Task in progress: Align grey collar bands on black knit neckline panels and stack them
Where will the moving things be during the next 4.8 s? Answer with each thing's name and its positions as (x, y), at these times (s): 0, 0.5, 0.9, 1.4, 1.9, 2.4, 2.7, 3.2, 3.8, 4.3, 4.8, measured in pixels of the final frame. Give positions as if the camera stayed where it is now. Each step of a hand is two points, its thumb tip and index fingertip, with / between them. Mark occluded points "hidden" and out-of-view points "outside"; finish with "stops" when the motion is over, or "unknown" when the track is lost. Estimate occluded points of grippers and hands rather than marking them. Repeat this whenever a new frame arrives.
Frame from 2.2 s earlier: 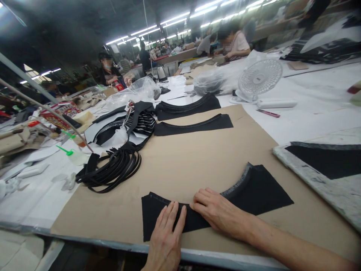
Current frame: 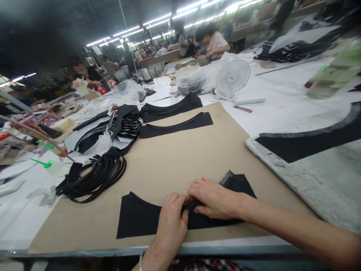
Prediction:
black neckline panel with grey curved edge: (185, 217) (185, 218) (187, 221) (185, 223) stops
left hand: (181, 212)/(192, 204) (186, 214)/(195, 206) (184, 226)/(191, 212) (190, 215)/(203, 210) (192, 233)/(203, 216) (200, 216)/(208, 207) (204, 212)/(213, 205) (210, 216)/(218, 207) (211, 221)/(218, 204) (210, 232)/(219, 213) (211, 225)/(218, 212)
right hand: (197, 210)/(196, 204) (202, 205)/(201, 208) (204, 212)/(206, 215) (208, 214)/(208, 210) (213, 211)/(218, 217) (217, 212)/(214, 210) (220, 212)/(218, 205) (225, 208)/(227, 211) (228, 207)/(232, 212) stops

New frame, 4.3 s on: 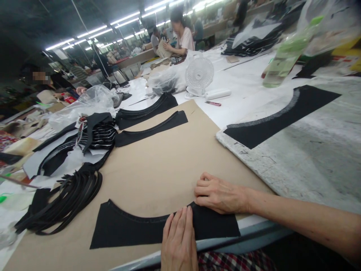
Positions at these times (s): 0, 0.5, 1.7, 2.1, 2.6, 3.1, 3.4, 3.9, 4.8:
left hand: (187, 231)/(192, 210) (188, 223)/(193, 209) (193, 207)/(202, 197) (196, 215)/(203, 198) (198, 203)/(207, 193) (200, 207)/(208, 194) (201, 207)/(210, 193) stops
right hand: (201, 202)/(205, 206) (201, 202)/(205, 205) (206, 198)/(207, 197) (210, 197)/(208, 200) (212, 197)/(210, 193) (216, 191)/(214, 194) (218, 191)/(215, 194) (222, 190)/(218, 192) (228, 193)/(215, 190)

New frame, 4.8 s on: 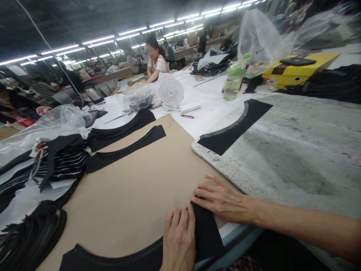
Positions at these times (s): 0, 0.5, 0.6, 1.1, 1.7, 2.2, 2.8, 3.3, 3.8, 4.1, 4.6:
black neckline panel with grey curved edge: (143, 261) (141, 265) (142, 265) outside (142, 270) outside (140, 268) stops
left hand: (184, 225)/(191, 206) (185, 225)/(191, 207) (185, 227)/(190, 209) (188, 239)/(190, 219) (173, 255)/(179, 231) outside/(148, 249) (151, 270)/(160, 241) (154, 269)/(161, 240) (159, 260)/(165, 235) (161, 262)/(164, 240) (161, 263)/(164, 241)
right hand: (205, 203)/(194, 204) (209, 203)/(192, 200) (209, 203)/(192, 201) (204, 210)/(188, 207) (192, 223)/(181, 219) (172, 238)/(159, 239) (178, 248)/(160, 241) (187, 231)/(166, 226) (184, 234)/(169, 231) (182, 234)/(168, 232) (184, 235)/(172, 237)

